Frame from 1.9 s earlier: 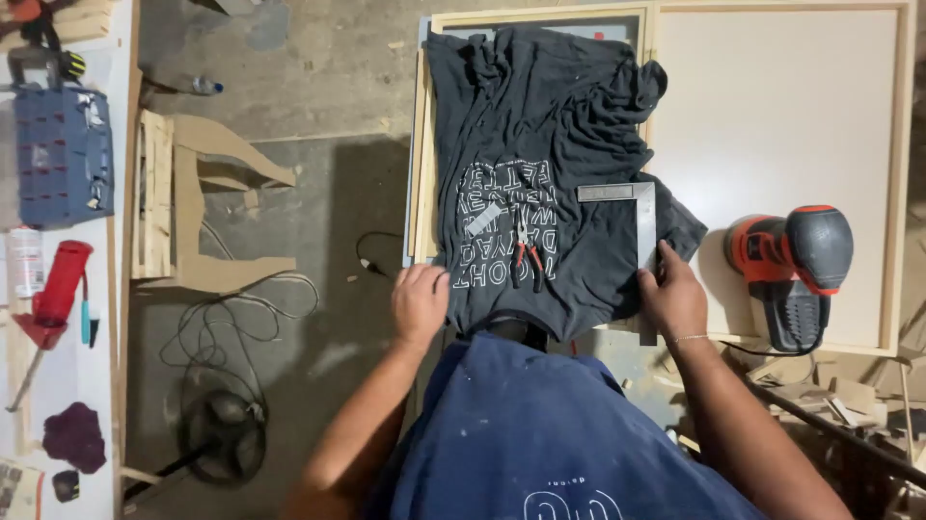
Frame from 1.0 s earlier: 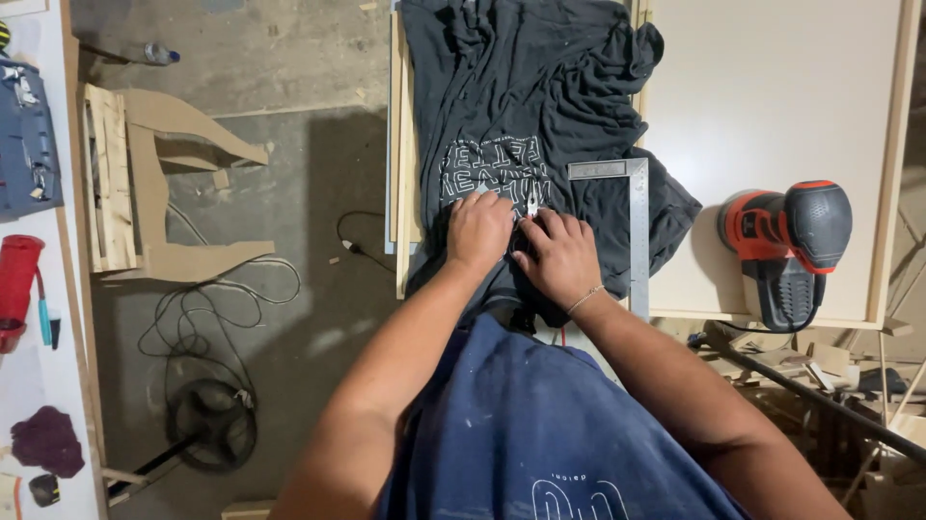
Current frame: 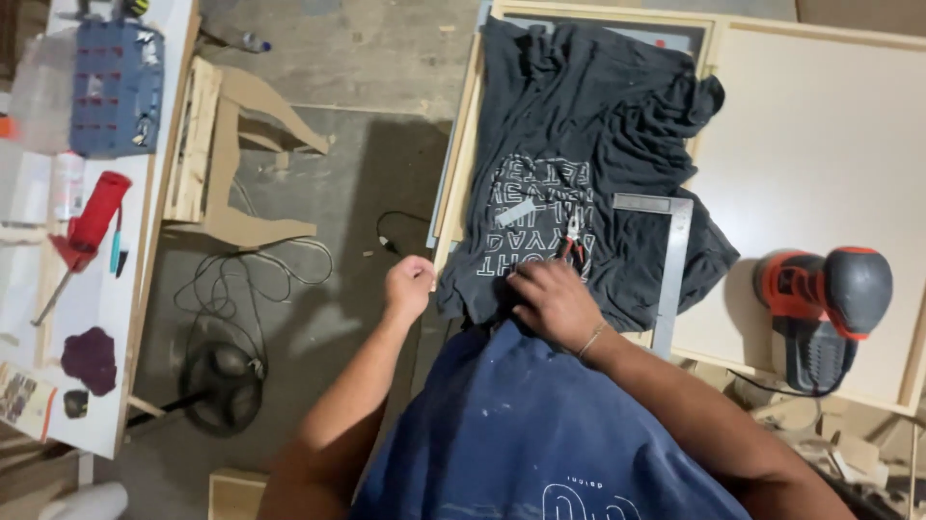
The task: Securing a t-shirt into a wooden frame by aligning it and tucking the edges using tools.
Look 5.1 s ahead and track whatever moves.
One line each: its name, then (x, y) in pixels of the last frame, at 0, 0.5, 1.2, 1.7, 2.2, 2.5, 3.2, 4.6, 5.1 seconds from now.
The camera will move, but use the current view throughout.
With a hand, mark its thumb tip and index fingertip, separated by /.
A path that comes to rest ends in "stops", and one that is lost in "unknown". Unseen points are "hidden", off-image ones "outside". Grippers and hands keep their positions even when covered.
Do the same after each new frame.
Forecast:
metal try square: (676, 248) (676, 248) (676, 248) (681, 233) (682, 240) (700, 218) (523, 246) (515, 244) (515, 257)
left hand: (430, 272)/(435, 272) (430, 302)/(434, 300) (447, 297)/(451, 296) (464, 293)/(464, 291) (455, 295)/(454, 301) (465, 293)/(462, 298) stops
right hand: (516, 310)/(510, 277) (472, 336)/(450, 312) (509, 343)/(503, 329) (642, 266)/(647, 254) (660, 286)/(698, 242) (696, 251)/(698, 241) (554, 271)/(525, 236) (541, 268)/(520, 237) (540, 279)/(516, 248)

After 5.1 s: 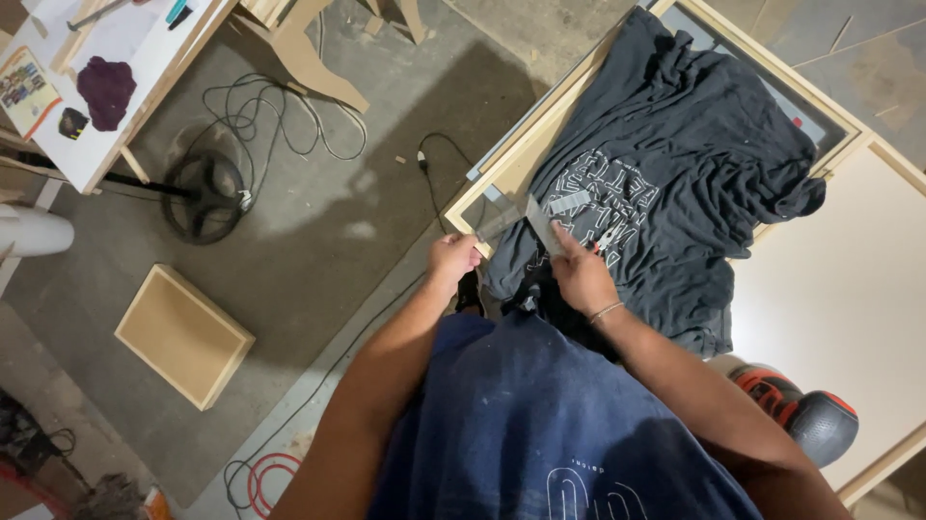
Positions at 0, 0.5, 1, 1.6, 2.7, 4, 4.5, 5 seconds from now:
metal try square: (543, 228) (544, 220) (545, 224) (544, 208) (540, 207) (533, 219) stops
right hand: (551, 260)/(548, 221) (556, 253)/(552, 214) (554, 259)/(553, 220) (559, 238)/(551, 203) (554, 239)/(548, 199) (547, 247)/(540, 209) stops

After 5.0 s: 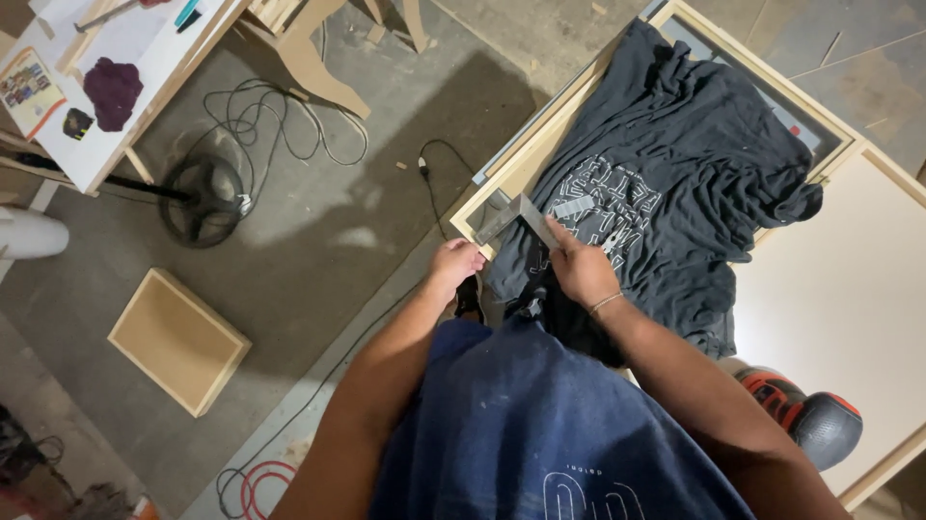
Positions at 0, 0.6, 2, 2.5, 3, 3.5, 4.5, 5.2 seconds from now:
metal try square: (537, 222) (572, 234) (508, 239) (503, 240) (504, 240) (550, 274) (691, 296) (710, 79)
left hand: (477, 247)/(477, 247) (488, 234)/(469, 242) (470, 219)/(469, 194) (469, 219)/(470, 202) (469, 218)/(470, 201) (468, 219)/(481, 192) (481, 216)/(497, 188) (650, 134)/(661, 76)
right hand: (551, 255)/(545, 218) (571, 270)/(581, 235) (474, 258)/(514, 241) (471, 257)/(512, 240) (473, 258)/(514, 241) (509, 295)/(553, 281) (656, 352)/(695, 320) (717, 130)/(729, 87)

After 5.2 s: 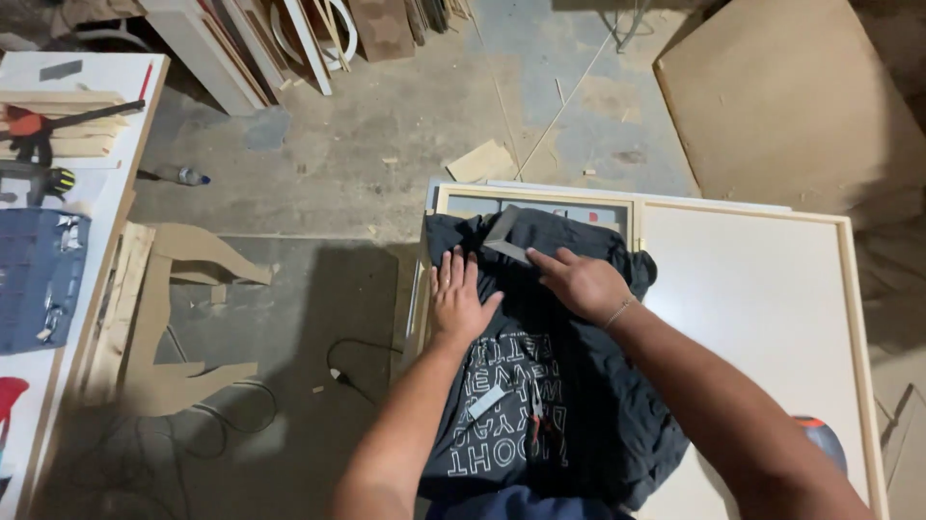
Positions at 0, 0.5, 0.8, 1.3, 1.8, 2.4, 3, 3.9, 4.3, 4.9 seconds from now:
metal try square: (509, 250) (492, 234) (487, 237) (487, 231) (489, 244) (592, 247) (595, 247) (600, 251) (599, 253) (583, 292)
right hand: (544, 280)/(527, 248) (528, 249)/(507, 228) (524, 253)/(500, 230) (525, 247)/(502, 224) (526, 255)/(504, 237) (633, 265)/(612, 243) (639, 263)/(617, 243) (642, 265)/(622, 245) (640, 266)/(619, 247) (631, 311)/(611, 285)

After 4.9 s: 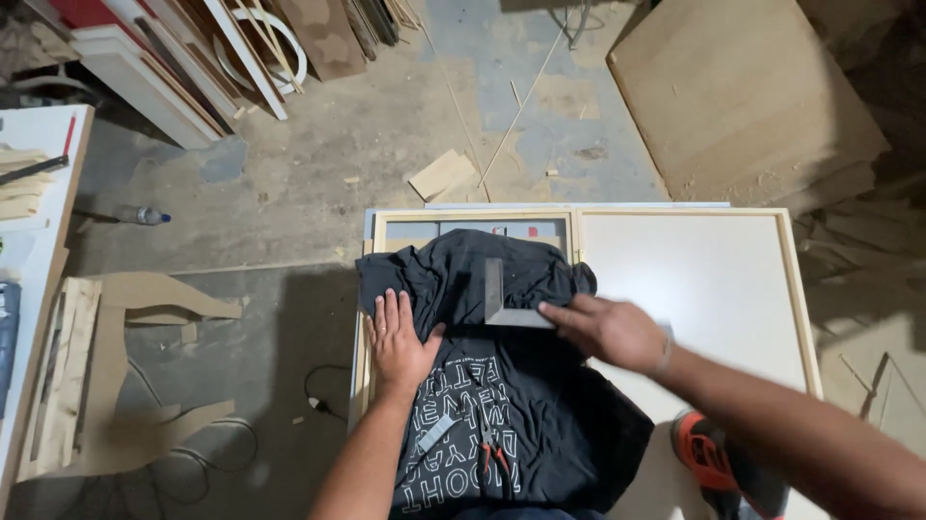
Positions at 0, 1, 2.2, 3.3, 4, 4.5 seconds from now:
metal try square: (518, 318) (555, 404) (556, 419) stops
red-handled needle-nose pliers: (491, 452) (491, 452) (515, 506) outside outside outside
silver strip of brad nails: (434, 432) (434, 432) (384, 481) outside outside outside
left hand: (443, 330)/(403, 294) (395, 454)/(394, 448) (392, 478)/(400, 472) outside outside outside
right hand: (566, 333)/(544, 308) (578, 440)/(569, 413) outside/(515, 500) outside outside outside

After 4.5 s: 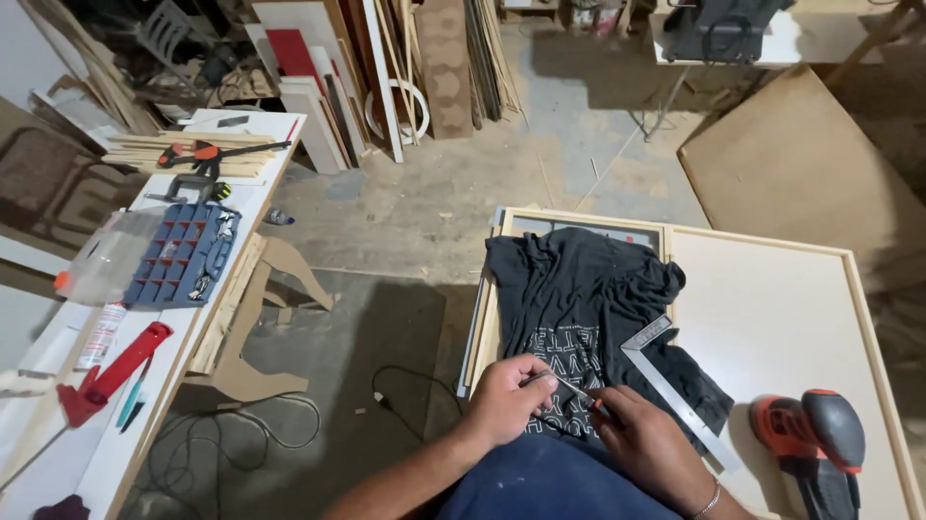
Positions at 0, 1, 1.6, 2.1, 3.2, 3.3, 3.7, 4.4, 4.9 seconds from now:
red-handled needle-nose pliers: (590, 400) (586, 397) (589, 408) (599, 427) (620, 410) (618, 408) (604, 397) (597, 384) (595, 384)
silver strip of brad nails: (532, 378) (526, 377) (534, 377) (544, 390) hidden hidden (567, 375) stops
left hand: (553, 379)/(555, 385) (538, 380)/(547, 380) (545, 384)/(556, 387) (562, 390)/(569, 396) (593, 373)/(599, 371) (592, 373)/(596, 371) (588, 366)/(590, 366) (591, 371)/(589, 372) (592, 373)/(588, 371)
right hand: (594, 419)/(583, 402) (597, 413)/(581, 379) (596, 426)/(584, 398) (580, 438)/(578, 435) (611, 417)/(613, 438) (612, 416)/(611, 434) (590, 398)/(589, 375) (591, 392)/(587, 362) (590, 396)/(590, 365)

